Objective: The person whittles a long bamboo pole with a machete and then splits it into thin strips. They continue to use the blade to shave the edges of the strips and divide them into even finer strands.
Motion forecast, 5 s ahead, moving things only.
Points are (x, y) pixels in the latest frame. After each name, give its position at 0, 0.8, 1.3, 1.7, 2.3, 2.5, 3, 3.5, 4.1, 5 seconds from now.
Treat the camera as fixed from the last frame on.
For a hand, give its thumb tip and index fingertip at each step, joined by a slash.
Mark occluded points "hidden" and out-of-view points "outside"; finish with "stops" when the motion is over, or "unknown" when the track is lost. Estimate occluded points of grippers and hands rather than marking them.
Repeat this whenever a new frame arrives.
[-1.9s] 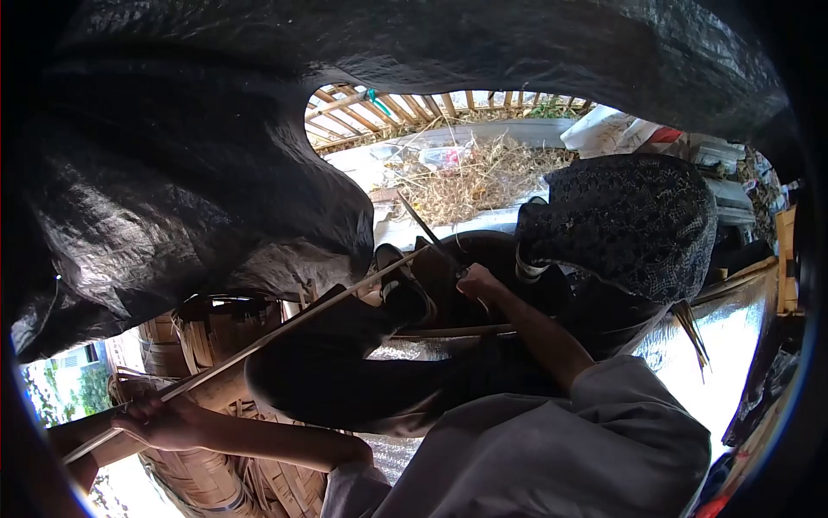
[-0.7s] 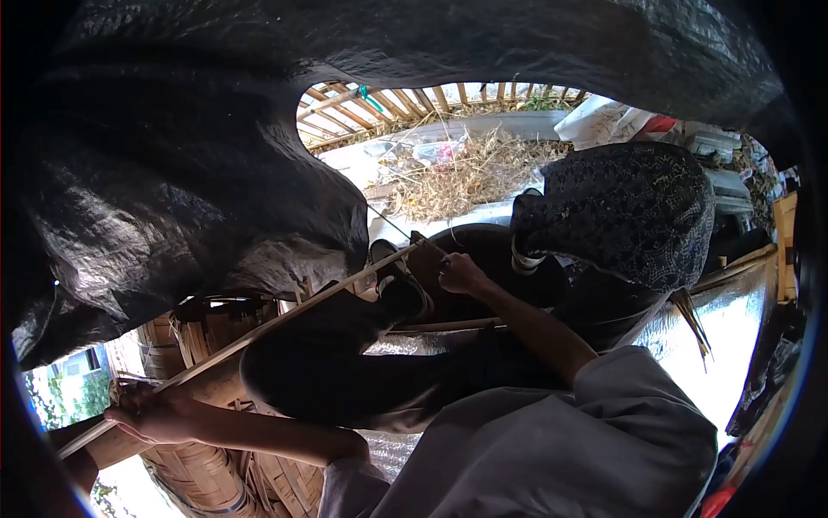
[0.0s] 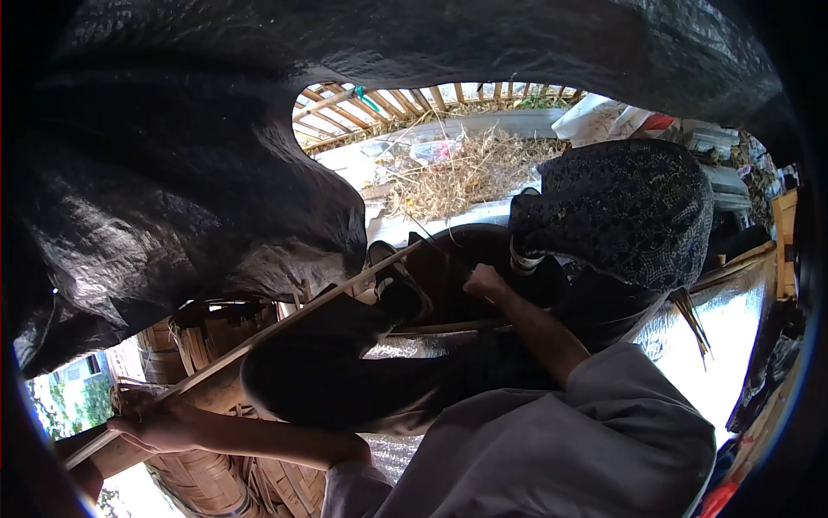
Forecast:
long bamboo strip: (259, 337) (252, 341) (225, 327) (160, 247) (180, 194) (161, 174) (178, 73) (198, 34) (195, 49) (205, 34)
machete: (446, 254) (427, 226) (447, 241) (436, 209) (422, 160) (375, 16) (127, 67) (233, 145) (245, 163) (238, 161)
left hand: (113, 416)/(121, 410) (112, 417)/(117, 410) (93, 376)/(96, 364) (57, 237)/(67, 224) (100, 153)/(116, 129) (107, 141)/(124, 120) (190, 121)/(239, 120) (221, 92)/(264, 111) (251, 98)/(258, 134) (249, 83)/(270, 115)
right hand: (467, 287)/(472, 283) (457, 272)/(463, 270) (470, 280)/(477, 280) (459, 262)/(470, 267) (474, 258)/(486, 262) (451, 195)/(475, 197) (259, 17)/(260, 5) (336, 34)/(315, 24) (339, 33)/(338, 4) (356, 26)/(350, 5)

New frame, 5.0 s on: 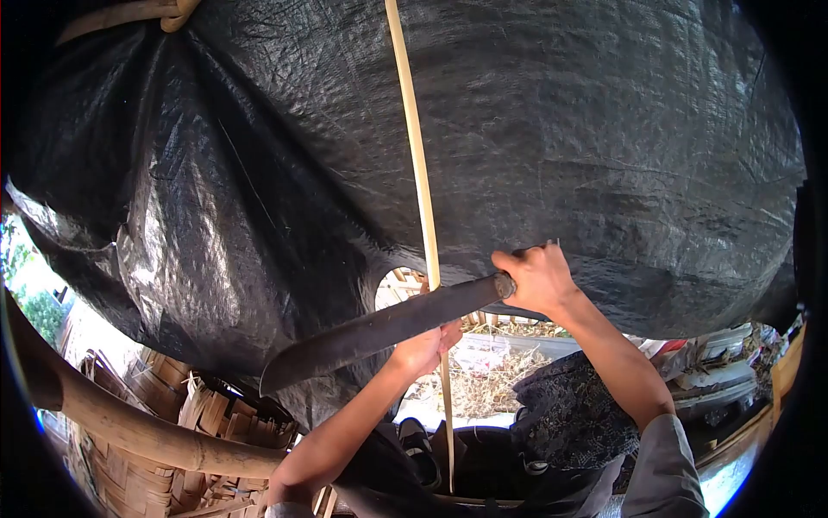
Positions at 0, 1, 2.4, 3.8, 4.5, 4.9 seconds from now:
long bamboo strip: (430, 240) (431, 241) (410, 241) (408, 218) (415, 234) (412, 242)
machete: (399, 324) (399, 330) (389, 303) (405, 243) (391, 326) (373, 305)
left hand: (444, 290)/(450, 316) (446, 296)/(447, 323) (422, 284)/(429, 312) (413, 273)/(431, 309) (436, 289)/(435, 305) (427, 284)/(427, 305)
right hand: (502, 279)/(505, 266) (499, 276)/(502, 264) (499, 271)/(489, 251) (516, 247)/(505, 230) (495, 275)/(485, 257) (474, 274)/(476, 254)

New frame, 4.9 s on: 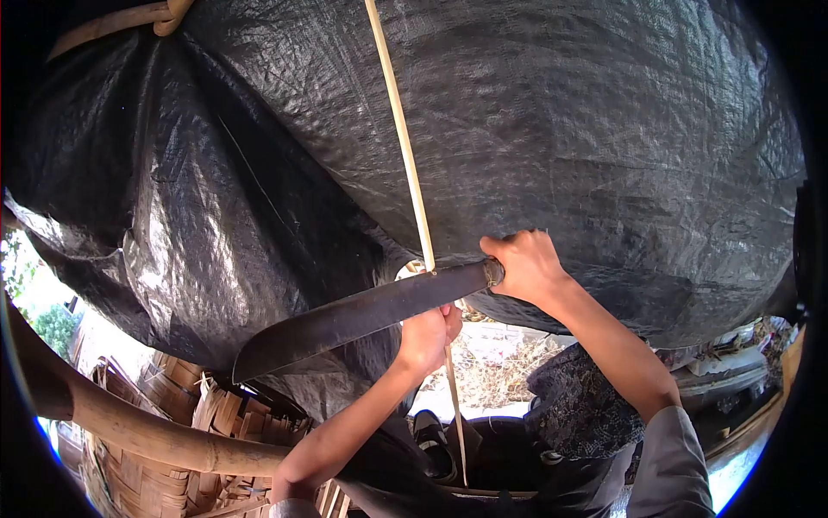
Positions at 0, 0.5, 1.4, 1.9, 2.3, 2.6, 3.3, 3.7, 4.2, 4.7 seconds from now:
long bamboo strip: (426, 243) (437, 241) (389, 227) (400, 239) (391, 261) (382, 259) (392, 259) (423, 219) (368, 218) (396, 226)
machete: (386, 308) (470, 123) (367, 307) (368, 175) (377, 218) (374, 214) (382, 199) (461, 145) (372, 294) (392, 308)
left hand: (442, 287)/(442, 311) (437, 288)/(451, 327) (384, 262)/(424, 298) (394, 270)/(426, 303) (368, 257)/(414, 274) (367, 255)/(389, 260) (367, 256)/(406, 251) (467, 313)/(476, 305) (410, 281)/(415, 289) (426, 294)/(431, 306)
right hand: (491, 274)/(493, 254) (541, 207)/(536, 190) (474, 249)/(461, 227) (485, 227)/(477, 210) (495, 244)/(480, 224) (480, 256)/(476, 237) (425, 310)/(434, 303) (447, 261)/(454, 264) (479, 241)/(488, 236) (483, 244)/(480, 230)

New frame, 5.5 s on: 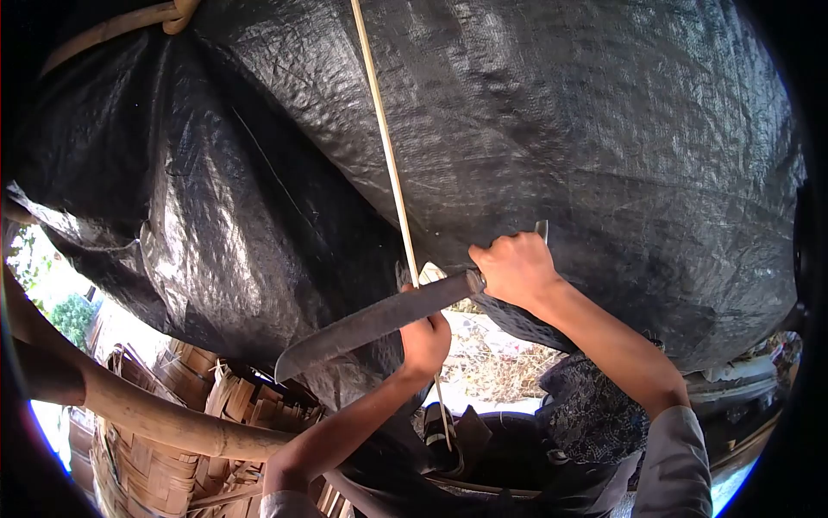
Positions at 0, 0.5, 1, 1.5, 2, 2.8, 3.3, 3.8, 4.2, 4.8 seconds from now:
long bamboo strip: (406, 240) (405, 242) (406, 247) (299, 238) (296, 390) (468, 380) (489, 414) (499, 404) (498, 420) (502, 412)
machete: (395, 313) (383, 290) (464, 120) (516, 110) (476, 218) (437, 407) (461, 428) (458, 424) (460, 410) (464, 421)
left hand: (429, 301)/(432, 293) (421, 286)/(422, 290) (430, 303)/(427, 313) (308, 252)/(310, 265) (315, 460)/(318, 468) (472, 455)/(476, 468) (490, 450)/(487, 456) (498, 435)/(498, 435) (498, 452)/(495, 458) (500, 455)/(494, 457)
right hand: (486, 269)/(488, 260) (483, 239)/(487, 231) (538, 193)/(546, 182) (569, 216)/(586, 216) (577, 312)/(593, 308) (551, 409)/(547, 397) (541, 433)/(534, 418) (540, 435)/(533, 419) (539, 424)/(537, 415) (546, 429)/(541, 416)

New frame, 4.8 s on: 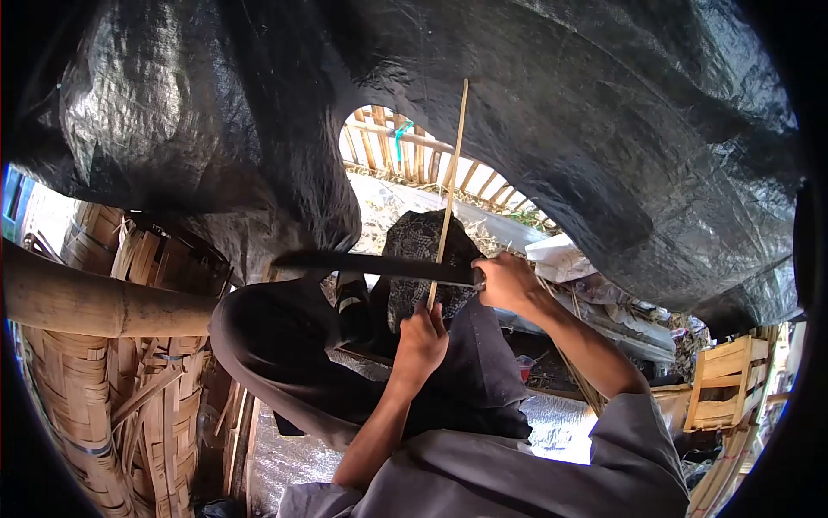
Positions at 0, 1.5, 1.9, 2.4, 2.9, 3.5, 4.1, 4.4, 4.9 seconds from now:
long bamboo strip: (440, 255) (434, 273) (433, 262) (430, 262) (428, 263) (432, 257) (440, 253) (429, 250) (430, 248)
machete: (395, 267) (411, 264) (438, 176) (451, 131) (456, 109) (510, 254) (430, 241) (392, 262) (383, 263)
left hand: (439, 307)/(429, 312) (431, 342)/(424, 349) (431, 343)/(422, 349) (430, 350)/(420, 350) (428, 366)/(414, 361) (419, 350)/(427, 372) (429, 298)/(436, 324) (416, 268)/(428, 294) (420, 263)/(430, 287)
right hand: (485, 286)/(479, 270) (501, 275)/(496, 266) (508, 225)/(508, 220) (510, 178)/(513, 169) (506, 164)/(506, 163) (519, 275)/(527, 277) (507, 281)/(509, 266) (478, 265)/(466, 247) (475, 276)/(468, 262)

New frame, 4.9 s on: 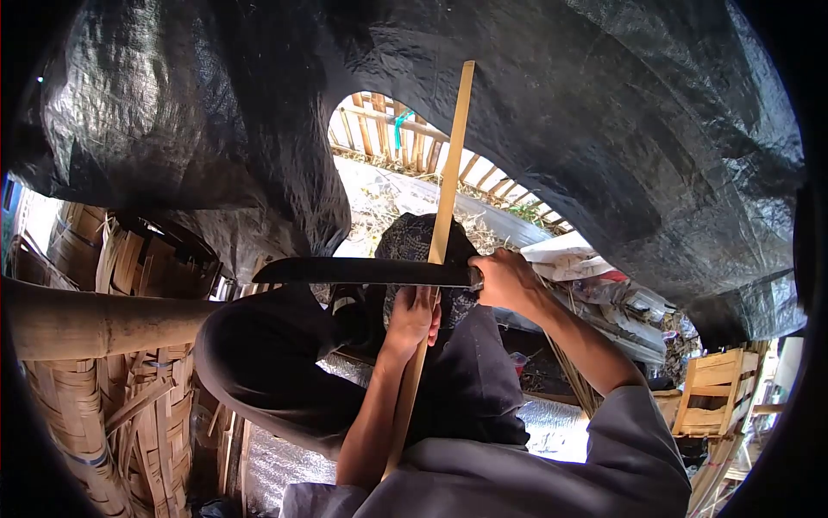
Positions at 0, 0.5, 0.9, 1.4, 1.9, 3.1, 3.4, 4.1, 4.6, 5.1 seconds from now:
long bamboo strip: (436, 259) (433, 258) (433, 258) (432, 281) (424, 318) (424, 303) (420, 303) (447, 291) (449, 291) (445, 284)
machete: (384, 272) (383, 267) (382, 278) (391, 237) (405, 210) (454, 168) (453, 219) (511, 294) (534, 315) (402, 288)
left hand: (425, 275)/(435, 300) (422, 271)/(431, 298) (425, 272)/(430, 294) (415, 305)/(425, 338) (403, 377)/(410, 406) (399, 379)/(405, 409) (393, 382)/(404, 405) (421, 387)/(420, 401) (426, 370)/(437, 373) (416, 356)/(429, 365)
right hand: (482, 289)/(475, 273) (481, 289)/(474, 274) (483, 292)/(474, 277) (481, 283)/(478, 274) (487, 269)/(489, 256) (510, 241)/(516, 229) (515, 249)/(515, 239) (509, 331)/(519, 337) (518, 328)/(523, 339) (466, 354)/(476, 337)

